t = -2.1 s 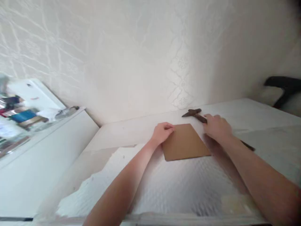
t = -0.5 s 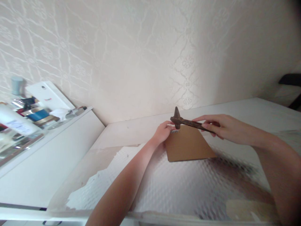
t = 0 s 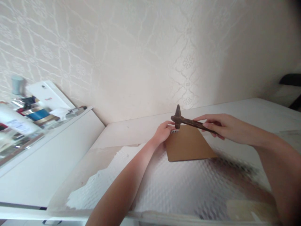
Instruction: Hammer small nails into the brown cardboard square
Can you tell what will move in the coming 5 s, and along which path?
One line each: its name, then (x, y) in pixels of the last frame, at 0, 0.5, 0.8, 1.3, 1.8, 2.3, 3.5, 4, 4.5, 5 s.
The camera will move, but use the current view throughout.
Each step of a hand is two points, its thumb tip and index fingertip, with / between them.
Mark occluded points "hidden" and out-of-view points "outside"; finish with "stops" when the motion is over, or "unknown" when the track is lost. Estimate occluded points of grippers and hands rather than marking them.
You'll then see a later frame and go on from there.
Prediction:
dark rusty hammer with wooden handle: (199, 125) (199, 125) (199, 126) (199, 127) (199, 126) (209, 116) (220, 128) stops
left hand: (173, 128)/(176, 125) (173, 128)/(176, 126) (173, 128)/(176, 126) (173, 128)/(176, 126) (173, 128)/(176, 126) (174, 128)/(176, 126) (131, 125)/(126, 125) (129, 127)/(130, 126) (184, 123)/(182, 122) (182, 125)/(181, 126)
right hand: (201, 124)/(192, 123) (201, 124)/(192, 123) (201, 125)/(192, 124) (202, 125)/(192, 125) (201, 125)/(192, 124) (208, 117)/(206, 109) (189, 128)/(184, 124) (190, 128)/(186, 125) (187, 127)/(182, 124) (183, 128)/(181, 131)

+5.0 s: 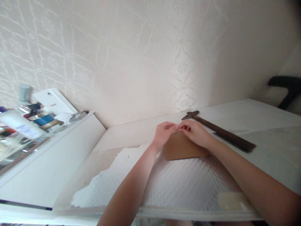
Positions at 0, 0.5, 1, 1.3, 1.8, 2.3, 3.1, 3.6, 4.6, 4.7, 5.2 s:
dark rusty hammer with wooden handle: (214, 128) (214, 128) (214, 128) (214, 128) (214, 128) (204, 123) (197, 119) (196, 124) (194, 127) stops
left hand: (179, 126)/(177, 128) (174, 128)/(175, 127) (177, 131)/(179, 130) (176, 132)/(178, 131) (175, 133)/(177, 132) (173, 130)/(177, 132) (170, 128)/(176, 132) (168, 125)/(174, 126) stops
right hand: (179, 129)/(178, 132) (183, 132)/(178, 129) (182, 135)/(176, 131) (182, 135)/(175, 132) (182, 135)/(176, 132) (204, 125)/(205, 119) (202, 118)/(195, 114) (199, 122)/(192, 122) (197, 124)/(188, 125) stops

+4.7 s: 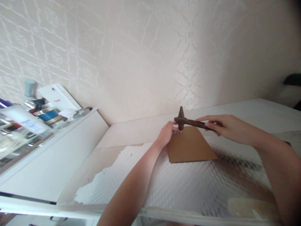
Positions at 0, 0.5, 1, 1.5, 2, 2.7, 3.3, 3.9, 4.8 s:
left hand: (173, 122)/(179, 125) (173, 122)/(179, 126) (173, 123)/(179, 125) (173, 125)/(180, 127) stops

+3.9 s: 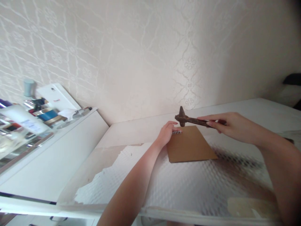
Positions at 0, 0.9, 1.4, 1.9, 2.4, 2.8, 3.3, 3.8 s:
dark rusty hammer with wooden handle: (202, 122) (202, 122) (202, 124) (219, 113) hidden hidden hidden hidden
brown cardboard square: (189, 144) (189, 144) (189, 144) (189, 144) (189, 144) (183, 140) (255, 127) (260, 122)
left hand: (173, 126)/(179, 125) (174, 127)/(179, 126) (174, 127)/(178, 126) (172, 125)/(176, 124) (193, 139)/(187, 133) (165, 139)/(166, 140) (219, 135)/(214, 138) (255, 124)/(245, 128)
right hand: (206, 122)/(196, 121) (206, 121)/(196, 120) (205, 123)/(195, 121) (206, 105)/(202, 100) (185, 119)/(181, 117) (190, 148)/(188, 145) (276, 131)/(259, 128) (283, 125)/(268, 121)

